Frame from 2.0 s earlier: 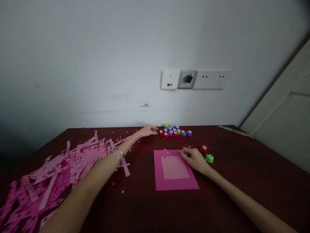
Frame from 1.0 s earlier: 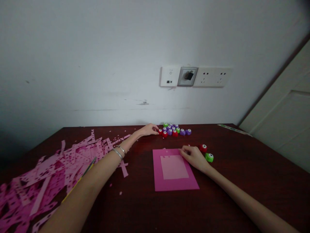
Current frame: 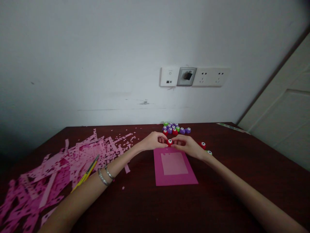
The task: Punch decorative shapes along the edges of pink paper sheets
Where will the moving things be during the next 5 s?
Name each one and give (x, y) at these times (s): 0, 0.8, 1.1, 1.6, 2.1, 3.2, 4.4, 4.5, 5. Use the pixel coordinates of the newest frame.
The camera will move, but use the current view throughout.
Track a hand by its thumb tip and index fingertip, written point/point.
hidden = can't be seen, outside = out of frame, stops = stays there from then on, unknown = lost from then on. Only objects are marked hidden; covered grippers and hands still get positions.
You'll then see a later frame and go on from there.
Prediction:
light pink paper square: (174, 164) (174, 164) (174, 164) (174, 164) (174, 165) (171, 163) (169, 160) stops
left hand: (168, 146)/(168, 142) (167, 150)/(167, 148) (164, 156)/(160, 154) (164, 156)/(161, 157) (164, 157)/(165, 155) (162, 153)/(158, 155) (161, 151)/(157, 153) stops
right hand: (173, 146)/(171, 143) (174, 151)/(171, 146) (179, 153)/(180, 151) (179, 154)/(180, 154) (179, 156)/(181, 155) (176, 151)/(177, 153) (175, 148)/(175, 151) stops

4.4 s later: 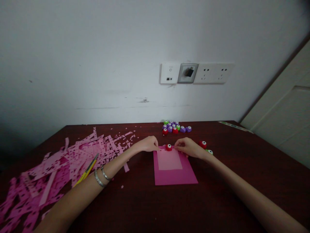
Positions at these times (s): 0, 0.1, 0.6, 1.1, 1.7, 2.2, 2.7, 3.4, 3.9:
left hand: (160, 150)/(157, 152) (160, 150)/(157, 152) (161, 149)/(157, 151) (161, 137)/(155, 142) (174, 144)/(165, 149) (175, 146)/(164, 151) (174, 146)/(163, 148) (169, 162)/(160, 158) (169, 165)/(159, 160)
right hand: (175, 147)/(175, 150) (175, 147)/(175, 149) (175, 146)/(175, 149) (174, 139)/(179, 146) (168, 148)/(174, 152) (170, 149)/(174, 150) (170, 147)/(176, 151) (174, 148)/(173, 147) (172, 151)/(167, 147)

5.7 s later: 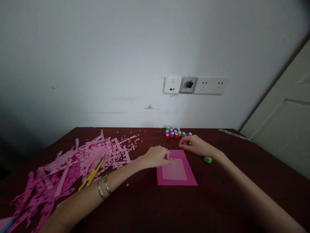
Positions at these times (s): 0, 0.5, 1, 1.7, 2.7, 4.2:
small red craft punch: (167, 137) (167, 137) (168, 136) (167, 137) (171, 152) (169, 152)
left hand: (173, 163)/(166, 161) (164, 139)/(163, 135) (167, 139)/(168, 134) (167, 139)/(167, 135) (172, 155)/(170, 152) (166, 161)/(165, 158)
right hand: (181, 146)/(181, 147) (181, 157)/(182, 160) (182, 157)/(182, 160) (182, 158)/(182, 160) (181, 158)/(180, 159) (180, 162)/(182, 161)

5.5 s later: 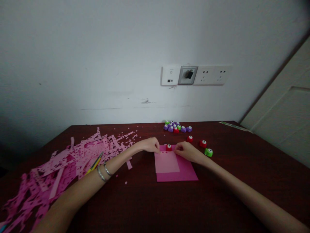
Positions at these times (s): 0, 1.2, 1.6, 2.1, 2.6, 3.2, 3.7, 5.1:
left hand: (159, 152)/(157, 154) (160, 148)/(158, 151) (161, 147)/(159, 150) (163, 148)/(158, 149) (163, 148)/(157, 148) (170, 140)/(162, 145) (173, 143)/(165, 148) (166, 161)/(156, 154)
right hand: (176, 150)/(177, 154) (174, 147)/(175, 150) (174, 147)/(175, 150) (174, 147)/(174, 150) (173, 147)/(173, 148) (168, 144)/(178, 151) (167, 146)/(177, 150) (166, 146)/(176, 153)

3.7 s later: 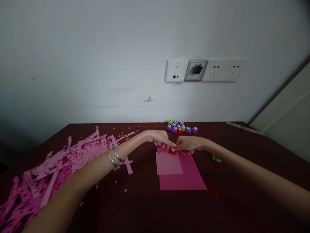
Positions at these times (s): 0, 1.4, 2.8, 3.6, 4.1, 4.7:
left hand: (178, 147)/(169, 152) (170, 166)/(158, 158) (177, 152)/(169, 154) (177, 151)/(167, 151) (178, 150)/(168, 152) (178, 156)/(170, 154)
right hand: (171, 149)/(182, 154) (170, 149)/(181, 157) (174, 151)/(181, 156) (173, 150)/(181, 154) (173, 143)/(184, 153) (172, 147)/(182, 155)

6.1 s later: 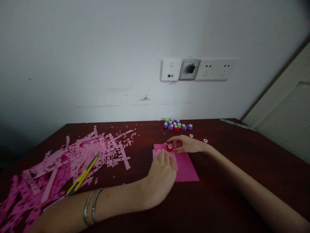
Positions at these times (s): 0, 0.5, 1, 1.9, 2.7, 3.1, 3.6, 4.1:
small red craft punch: (170, 148) (170, 147) (175, 144) (196, 148) (199, 148) stops
left hand: (169, 164)/(170, 160) (180, 180)/(174, 160) (180, 180)/(174, 161) (183, 181)/(176, 159) (158, 142)/(155, 145) (157, 145)/(154, 148) (159, 146)/(157, 148) (163, 128)/(163, 124)
right hand: (174, 152)/(167, 144) (173, 151)/(170, 146) (177, 147)/(174, 144) (199, 150)/(197, 146) (180, 150)/(183, 153) (177, 151)/(178, 154) (179, 148)/(181, 155) (179, 148)/(181, 154)

